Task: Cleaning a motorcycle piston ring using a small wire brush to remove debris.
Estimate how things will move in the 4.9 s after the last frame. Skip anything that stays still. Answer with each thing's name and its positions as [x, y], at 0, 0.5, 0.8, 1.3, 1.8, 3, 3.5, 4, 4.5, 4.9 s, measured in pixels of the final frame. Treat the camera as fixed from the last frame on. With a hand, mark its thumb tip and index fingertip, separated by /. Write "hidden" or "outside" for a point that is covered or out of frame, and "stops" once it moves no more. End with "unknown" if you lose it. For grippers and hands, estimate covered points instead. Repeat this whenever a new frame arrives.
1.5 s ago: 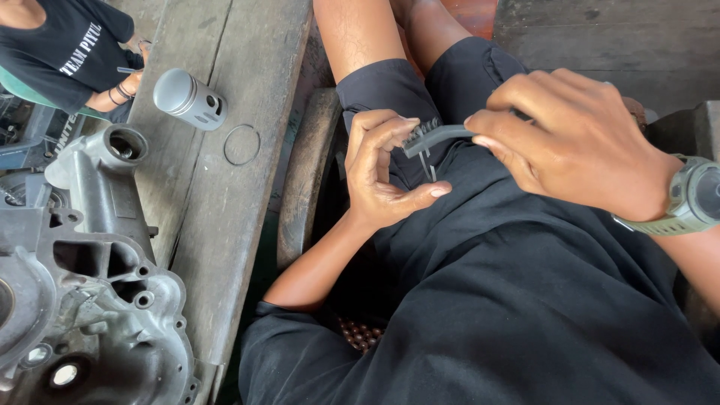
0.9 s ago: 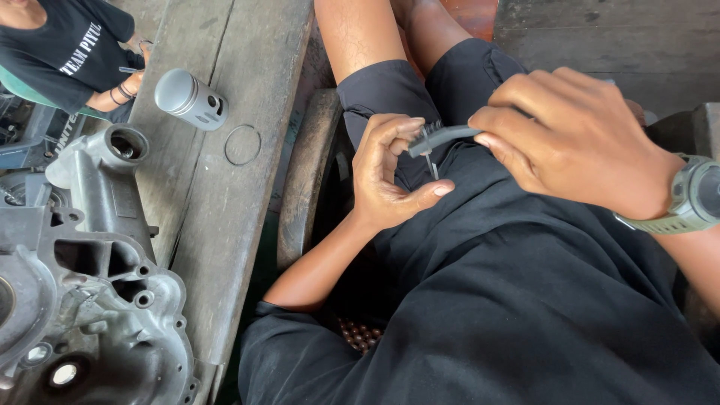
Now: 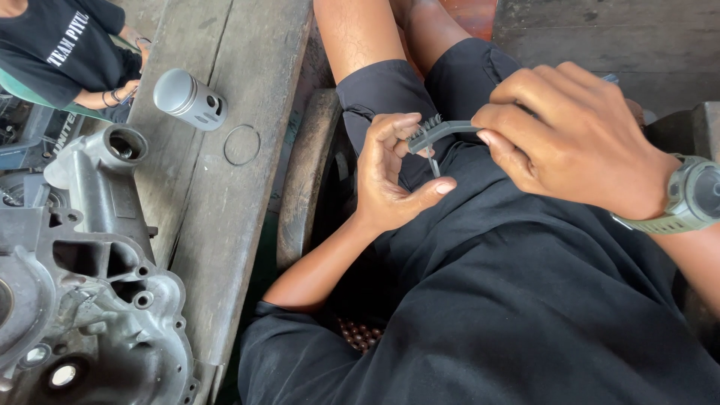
left hand: [451, 184]/[415, 121] [447, 182]/[409, 121] [446, 182]/[412, 120] [445, 178]/[407, 115] [448, 180]/[413, 118] [429, 166]/[424, 122] [427, 160]/[430, 123] [404, 146]/[433, 123] [416, 160]/[430, 125] [431, 174]/[423, 119]

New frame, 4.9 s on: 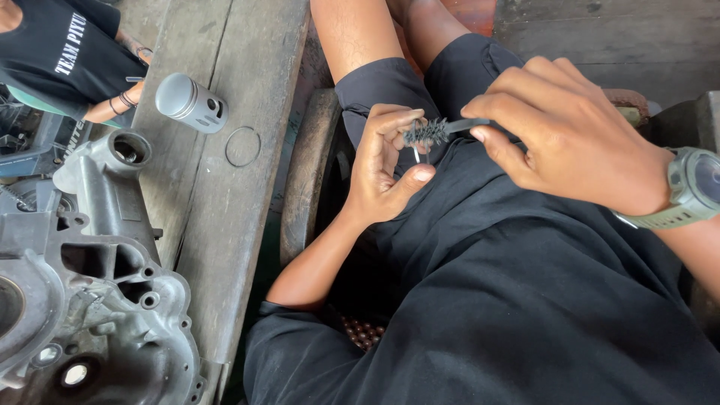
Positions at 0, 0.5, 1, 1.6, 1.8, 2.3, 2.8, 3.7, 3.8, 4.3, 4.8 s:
small gray wire brush: [465, 124] [464, 139] [462, 137] [454, 148] [456, 139] [457, 144] [459, 150] [455, 152] [456, 143] [457, 156] [456, 157]
metal piston ring: [419, 143] [420, 145] [417, 142] [419, 146] [424, 150] [432, 156] stops
left hand: [427, 172]/[417, 118] [430, 172]/[424, 118] [420, 179]/[416, 108] [431, 180]/[407, 111] [439, 184]/[406, 121] [447, 190]/[408, 129] [449, 193]/[413, 133] [440, 188]/[404, 130] [441, 191]/[407, 134] [439, 192]/[412, 136] [435, 186]/[408, 128]
right hand: [479, 128]/[474, 116] [477, 142]/[468, 128] [477, 141]/[471, 124] [474, 146]/[461, 140] [473, 132]/[470, 133] [470, 140]/[473, 141] [468, 147]/[478, 151] [474, 151]/[460, 147] [475, 141]/[464, 137] [476, 153]/[463, 148] [476, 153]/[462, 146]

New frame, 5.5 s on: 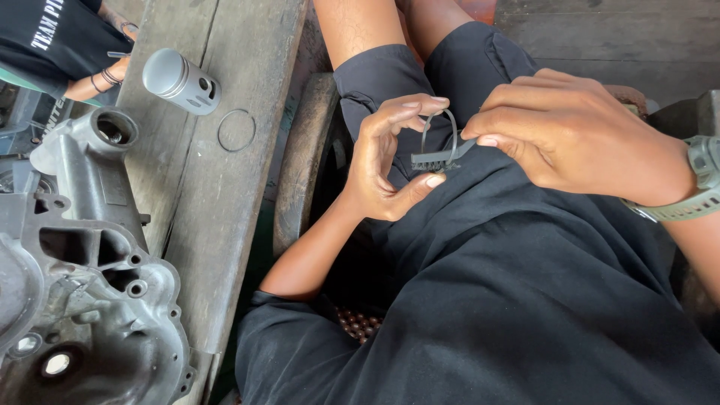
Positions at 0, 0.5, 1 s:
left hand: [440, 175]/[416, 112] [440, 177]/[438, 110] [438, 175]/[435, 109]

